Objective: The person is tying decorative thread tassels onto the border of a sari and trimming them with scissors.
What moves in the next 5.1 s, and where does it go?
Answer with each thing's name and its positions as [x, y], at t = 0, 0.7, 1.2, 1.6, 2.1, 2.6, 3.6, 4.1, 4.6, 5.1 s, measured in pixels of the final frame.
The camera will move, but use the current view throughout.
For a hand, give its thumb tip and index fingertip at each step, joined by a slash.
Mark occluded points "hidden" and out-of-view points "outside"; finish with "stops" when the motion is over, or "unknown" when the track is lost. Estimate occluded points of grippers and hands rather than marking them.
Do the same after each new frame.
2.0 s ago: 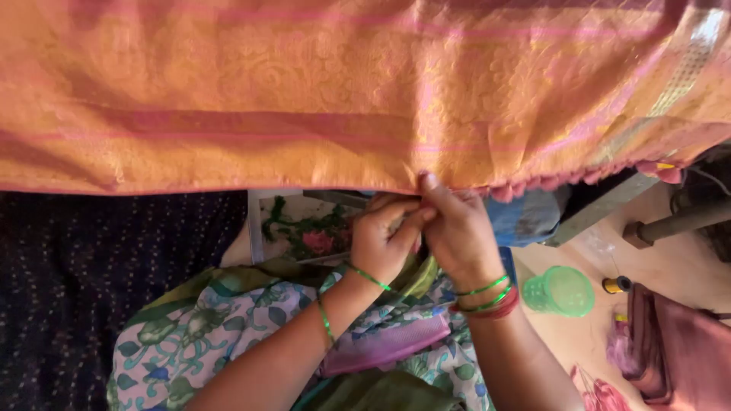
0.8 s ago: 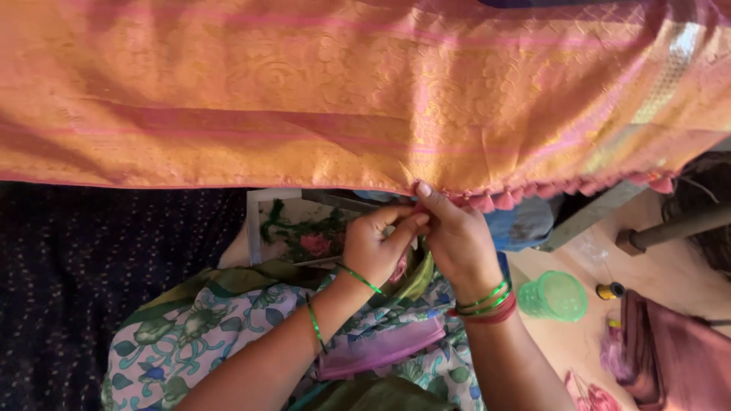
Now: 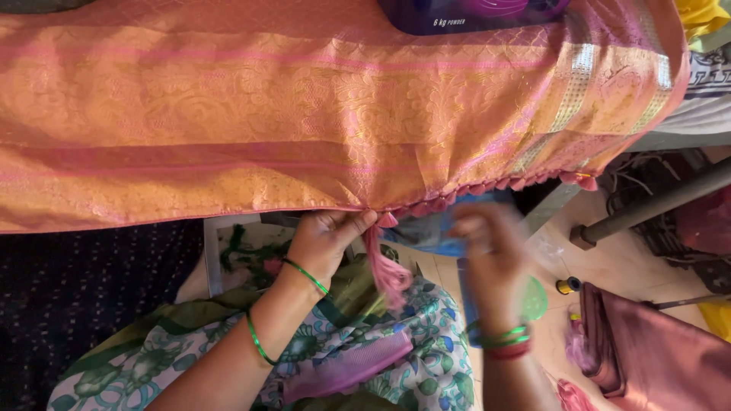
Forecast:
orange and pink silk sari: [331, 126] [332, 122] [323, 121] [314, 118] [305, 122] [310, 127] [302, 129] [299, 122] [287, 112] [296, 118]
pink tassel thread bundle: [384, 265] [376, 252] [357, 268] [363, 253] [364, 267] [359, 251] [343, 268] [336, 267] [360, 206] [371, 218]
left hand: [370, 217]/[381, 217] [377, 214]/[386, 210] [370, 218]/[376, 231] [362, 212]/[370, 216] [366, 230]/[374, 232] [365, 212]/[377, 218] [367, 221]/[364, 235] [368, 217]/[370, 207] [358, 206]/[363, 199] [372, 217]/[379, 214]
right hand: [473, 219]/[463, 217] [514, 155]/[518, 159] [381, 266]/[381, 261] [583, 257]/[565, 271] [353, 286]/[331, 224] [404, 301]/[395, 261] [411, 275]/[392, 248] [372, 212]/[350, 206] [359, 204]/[334, 187] [373, 191]/[367, 182]

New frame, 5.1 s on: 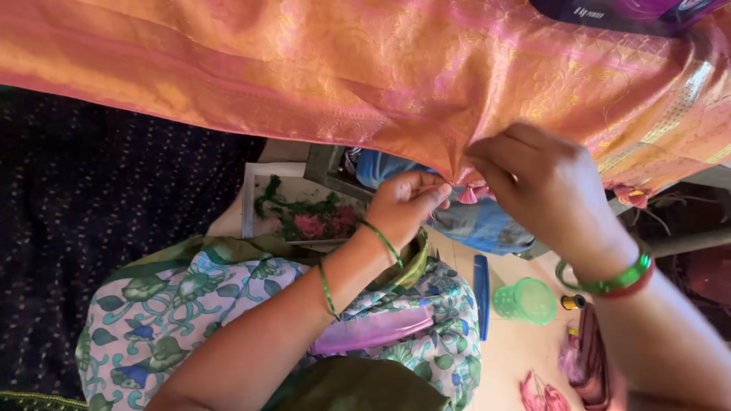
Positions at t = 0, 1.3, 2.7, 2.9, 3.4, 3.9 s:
pink tassel thread bundle: [443, 191] [440, 184] [430, 177] [439, 181] [422, 212] [420, 210]
needle with gold thread: hidden hidden [469, 175] [462, 174] [446, 172] [430, 170]
left hand: [445, 190]/[451, 188] [440, 184]/[445, 175] [435, 185]/[436, 177] [440, 187]/[436, 179] [426, 160]/[425, 178] [421, 160]/[409, 167]
right hand: [477, 159]/[475, 148] [446, 157]/[446, 148] [456, 177]/[459, 174] [458, 178]/[457, 174] [455, 181]/[451, 183] [449, 181]/[449, 183]

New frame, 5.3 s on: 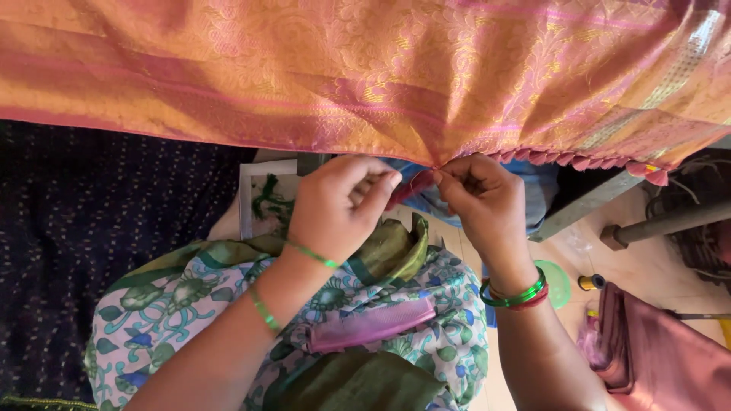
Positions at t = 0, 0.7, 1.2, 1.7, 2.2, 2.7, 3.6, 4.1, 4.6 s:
pink tassel thread bundle: [408, 191] [402, 201] [407, 199] [408, 200] [406, 202] [403, 203] [422, 184] [410, 191] [405, 195]
needle with gold thread: [412, 183] [421, 171] hidden hidden hidden [422, 172] hidden hidden hidden
left hand: [395, 178]/[388, 172] [409, 177]/[407, 170] [407, 168]/[399, 163] [412, 171]/[414, 175] [418, 167]/[421, 159] [411, 179]/[408, 177] [413, 176]/[404, 173] [435, 195]/[431, 186] [428, 199]/[426, 191]
right hand: [439, 176]/[442, 177] [432, 176]/[435, 179] [434, 175]/[438, 180] [432, 177]/[436, 180] [435, 176]/[436, 180] [433, 176]/[435, 180] [433, 176]/[436, 182] [442, 176]/[453, 179] [469, 181]/[454, 171]

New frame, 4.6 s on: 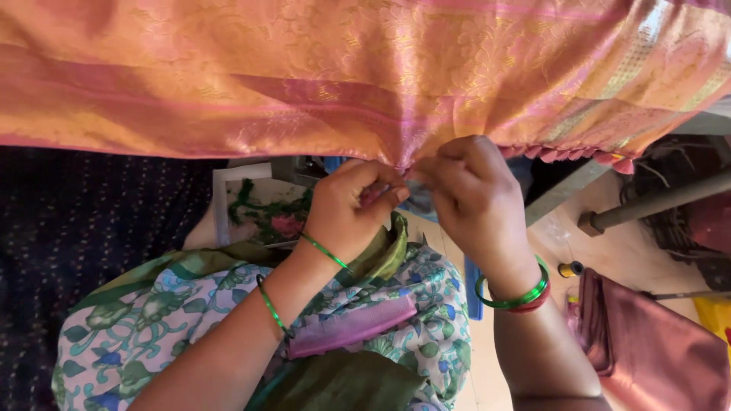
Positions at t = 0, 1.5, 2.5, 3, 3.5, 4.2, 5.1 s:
orange and pink silk sari: [365, 74] [364, 82] [334, 84] [356, 82] [345, 86] [373, 91] [376, 80]
pink tassel thread bundle: [377, 193] [391, 185] [378, 209] [377, 210] [372, 214] [388, 207] [400, 214]
white tray of thread scraps: [265, 207] [265, 207] [265, 207] [283, 221] [302, 223] [255, 227] [255, 227]
left hand: [400, 195]/[397, 188] [403, 210]/[407, 197] [244, 240]/[214, 237] [226, 239]/[217, 233] [241, 237]/[239, 227] [350, 241]/[358, 235] [400, 199]/[408, 175]
right hand: [437, 175]/[421, 166] [408, 198]/[408, 192] [418, 196]/[424, 192] [421, 198]/[425, 194] [415, 199]/[419, 196] [430, 198]/[428, 193] [424, 200]/[428, 194]

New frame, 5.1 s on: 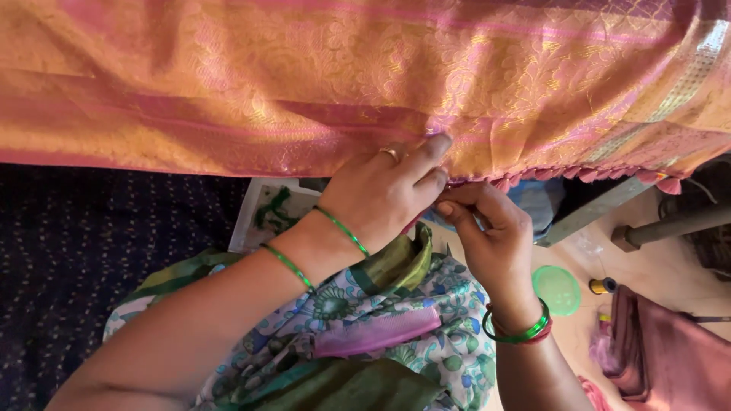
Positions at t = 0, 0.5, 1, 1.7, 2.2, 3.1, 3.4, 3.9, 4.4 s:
orange and pink silk sari: [400, 86] [396, 92] [388, 91] [397, 92] [388, 91] [387, 95] [387, 96] [393, 99] [396, 102]
pink tassel thread bundle: [420, 217] [409, 226] [396, 233] [412, 213] [392, 230] [403, 223] stops
needle with gold thread: hidden hidden [424, 187] [433, 195] [428, 187] hidden hidden [429, 206] [428, 201]
left hand: [420, 202]/[429, 178] [401, 215]/[412, 188] [408, 186]/[405, 189] [407, 185]/[393, 187] [397, 187]/[389, 189] [405, 195]/[406, 200] [407, 205]/[399, 202] [418, 209]/[414, 209] [396, 211]/[396, 208]
right hand: [445, 203]/[449, 198] [442, 198]/[446, 192] [438, 198]/[440, 191] [452, 199]/[453, 203] [449, 196]/[451, 198] [426, 195]/[431, 188] [425, 199]/[417, 185] [433, 215]/[436, 195] [456, 194]/[458, 189]

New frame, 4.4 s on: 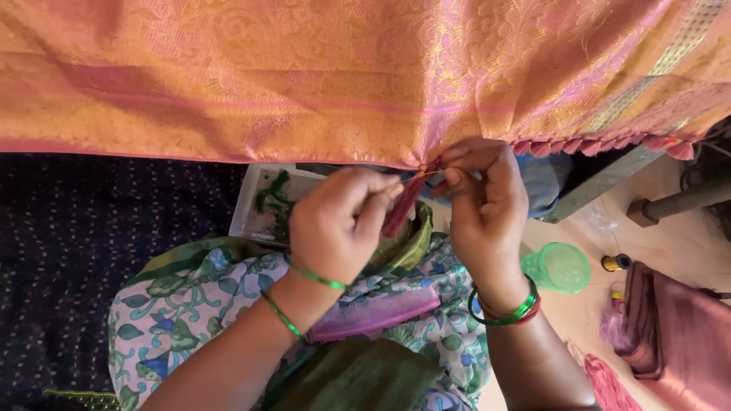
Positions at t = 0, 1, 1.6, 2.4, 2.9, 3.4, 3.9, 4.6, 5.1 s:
orange and pink silk sari: [388, 71] [388, 98] [388, 98] [388, 98] [353, 78] [344, 67] [348, 63] [360, 67] [357, 61]
pink tassel thread bundle: [404, 203] [404, 203] [404, 203] [370, 209] [382, 199] [383, 204] [386, 196] [390, 187] [392, 179]
needle with gold thread: [423, 175] [407, 175] [417, 172] [399, 223] [367, 231] [383, 161] [355, 226] [371, 227] [363, 225]
large metal scissors: hidden hidden hidden [503, 327] [524, 295] [466, 248] [473, 236] [529, 238] [550, 237]
left hand: [390, 185]/[389, 182] [395, 186]/[397, 183] [412, 192]/[409, 189] [402, 183]/[398, 180] [392, 159]/[387, 160] [367, 168]/[367, 171] [364, 152]/[376, 153] [407, 150]/[414, 139] [407, 129]/[422, 125]
right hand: [453, 167]/[454, 161] [419, 193]/[418, 189] [512, 318]/[513, 317] [498, 341]/[508, 333] [518, 361]/[516, 338] [499, 320]/[494, 307] [492, 308]/[505, 295] [541, 307]/[556, 288] [583, 302]/[583, 282]

